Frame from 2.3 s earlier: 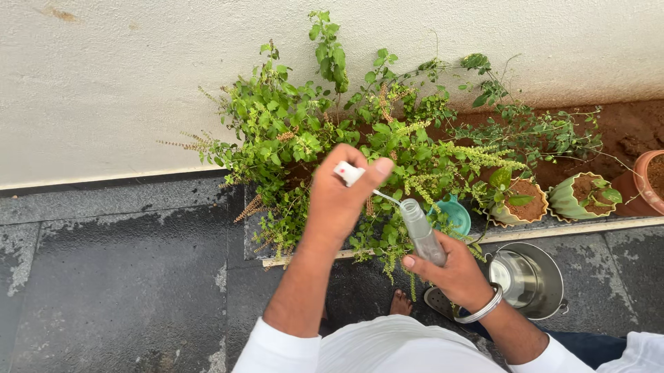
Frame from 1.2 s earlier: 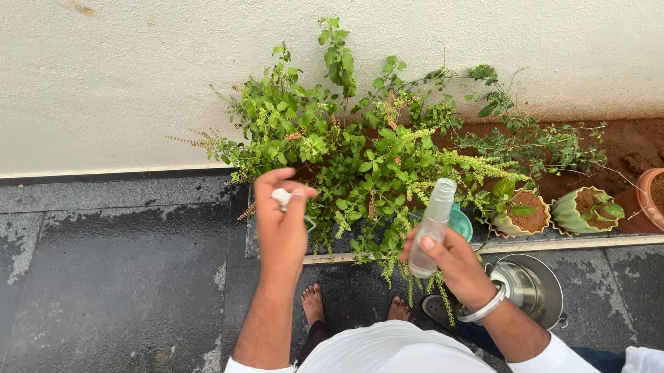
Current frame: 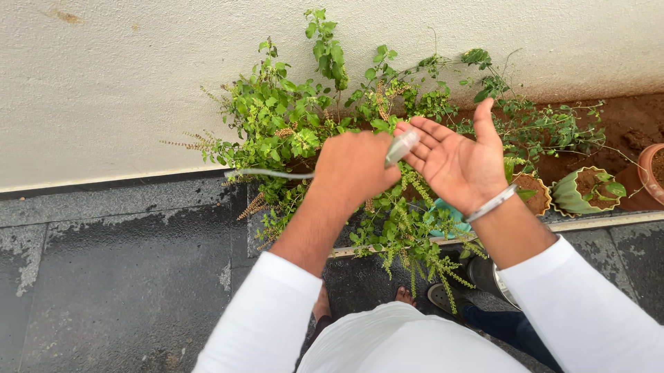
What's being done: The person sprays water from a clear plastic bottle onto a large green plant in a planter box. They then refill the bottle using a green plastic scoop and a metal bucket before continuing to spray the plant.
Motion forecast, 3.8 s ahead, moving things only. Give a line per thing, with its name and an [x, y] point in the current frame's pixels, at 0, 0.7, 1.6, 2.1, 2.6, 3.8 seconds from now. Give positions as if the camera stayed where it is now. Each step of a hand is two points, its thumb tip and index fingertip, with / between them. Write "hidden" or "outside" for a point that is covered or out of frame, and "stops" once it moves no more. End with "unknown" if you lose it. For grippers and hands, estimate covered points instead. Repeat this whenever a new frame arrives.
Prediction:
clear plastic bottle: [395, 151] [407, 123] [422, 74] [382, 86] [373, 135] [466, 175]
white spray nozzle with tube: [290, 175] [287, 119] [283, 62] [237, 81] [235, 136] [348, 161]
left hand: [389, 168]/[380, 154] [388, 146]/[384, 132] [401, 105]/[392, 78] [365, 117]/[353, 90] [360, 169]/[344, 149] [450, 198]/[448, 181]
right hand: [499, 100]/[415, 118] [512, 85]/[415, 101] [536, 49]/[437, 66] [468, 49]/[378, 75] [452, 104]/[368, 122] [535, 159]/[466, 159]

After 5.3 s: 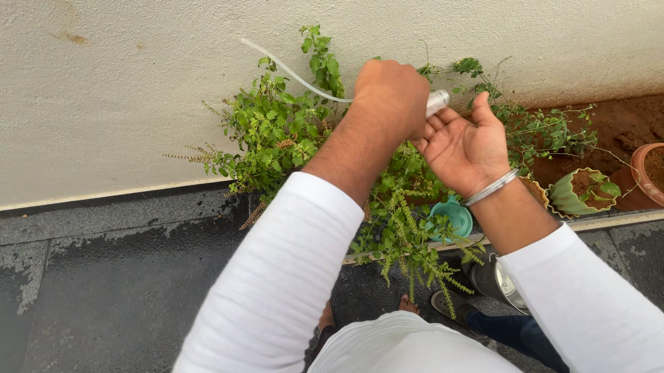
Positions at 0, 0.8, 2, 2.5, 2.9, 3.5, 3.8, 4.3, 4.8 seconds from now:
clear plastic bottle: [433, 104] [500, 101] [400, 131] [384, 126] [426, 114] [473, 113] [504, 124] [503, 146] [444, 166]
white spray nozzle with tube: [313, 89] [384, 76] [283, 120] [267, 118] [312, 93] [362, 86] [390, 95] [395, 116] [334, 141]
left hand: [408, 134]/[401, 111] [473, 129]/[470, 104] [382, 162]/[373, 139] [367, 159]/[356, 136] [400, 136]/[398, 118] [446, 135]/[440, 121] [476, 142]/[473, 127] [479, 159]/[477, 152] [416, 180]/[414, 173]
right hand: [490, 90]/[424, 97] [561, 98]/[498, 93] [461, 112]/[403, 120] [444, 101]/[382, 115] [477, 98]/[415, 105] [525, 105]/[462, 106] [544, 123]/[492, 116] [548, 140]/[496, 133] [494, 152]/[436, 156]

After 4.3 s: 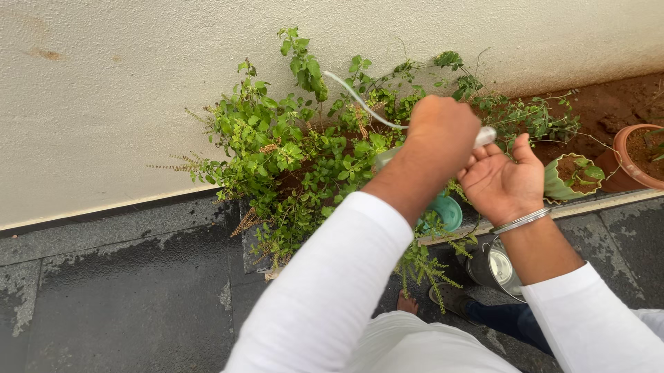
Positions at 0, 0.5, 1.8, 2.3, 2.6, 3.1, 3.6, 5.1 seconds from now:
clear plastic bottle: [481, 138] [424, 161] [343, 169] [299, 161] [354, 83] [406, 50] [325, 109] [381, 192]
white spray nozzle with tube: [373, 114] [313, 142] [222, 160] [275, 103] [372, 55] [421, 50] [312, 95] [273, 231]
left hand: [458, 152]/[456, 145] [397, 177]/[395, 170] [322, 193]/[317, 180] [346, 163]/[334, 153] [383, 109]/[382, 95] [391, 83]/[412, 65] [364, 126]/[353, 110] [390, 204]/[369, 195]
right hand: [526, 129]/[474, 125] [473, 145]/[416, 152] [400, 134]/[344, 151] [424, 121]/[367, 139] [465, 112]/[401, 121] [509, 102]/[442, 108] [488, 114]/[427, 124] [517, 154]/[488, 162]

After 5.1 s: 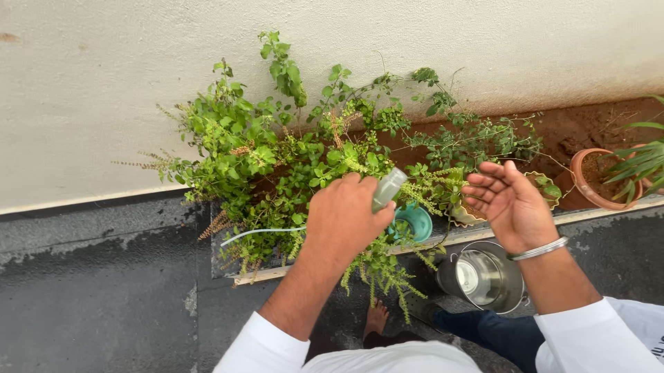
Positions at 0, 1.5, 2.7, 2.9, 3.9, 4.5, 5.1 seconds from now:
clear plastic bottle: [383, 194] [406, 255] [458, 304] [467, 318] [472, 310] [454, 310] [441, 305]
white spray nozzle with tube: [275, 230] [334, 268] [375, 291] [375, 300] [402, 289] [409, 290] hidden
green plastic scoop mug: [411, 224] [411, 224] [475, 263] [512, 278] [509, 270] [504, 274] [504, 287]
left hand: [392, 206]/[371, 197] [418, 261]/[399, 253] [465, 318]/[444, 300] [470, 331]/[453, 309] [481, 327]/[466, 305] [467, 327]/[459, 305] [454, 319]/[444, 300]
right hand: [512, 161]/[484, 168] [451, 246]/[450, 249] [490, 292]/[488, 282] [512, 297]/[520, 295] [505, 288]/[508, 286] [503, 289]/[502, 285] [486, 282]/[485, 275]

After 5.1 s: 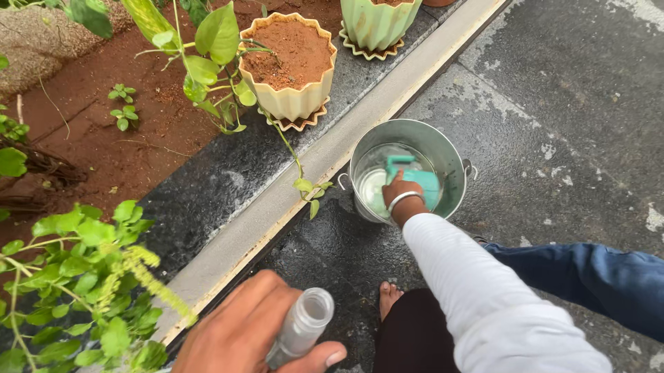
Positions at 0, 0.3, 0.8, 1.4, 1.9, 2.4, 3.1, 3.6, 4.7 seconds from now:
clear plastic bottle: [298, 334] [292, 333] outside hidden hidden hidden hidden hidden hidden
green plastic scoop mug: [417, 185] [392, 178] hidden hidden hidden hidden hidden hidden hidden
left hand: [335, 348]/[304, 314] [331, 349]/[289, 326] outside/[267, 369] unknown
right hand: [394, 195]/[389, 186] [392, 195]/[387, 191] [430, 189]/[431, 184] outside unknown

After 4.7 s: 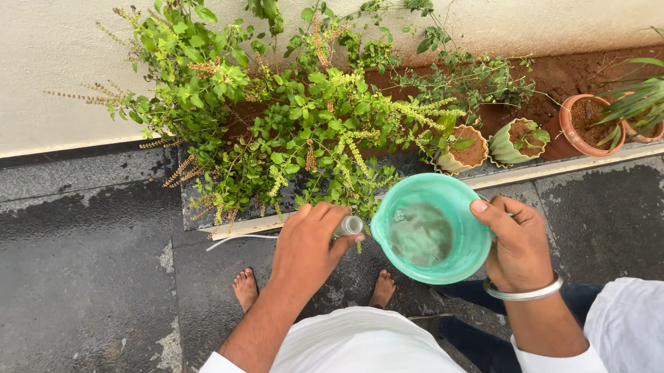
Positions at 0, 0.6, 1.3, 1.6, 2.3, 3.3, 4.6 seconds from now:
white spray nozzle with tube: [252, 235] [250, 235] [251, 240] [252, 241] [255, 242] [261, 242] [265, 246]
left hand: [360, 241]/[347, 214] [360, 247]/[348, 222] [360, 250]/[346, 229] [359, 251]/[347, 229] [359, 254]/[347, 232] [362, 250]/[349, 226] [363, 255]/[351, 232]
right hand: [479, 204]/[494, 228] [478, 209]/[494, 235] [477, 210]/[492, 236] [474, 211]/[484, 237] [473, 212]/[484, 240] [471, 204]/[488, 234] [466, 210]/[481, 241]

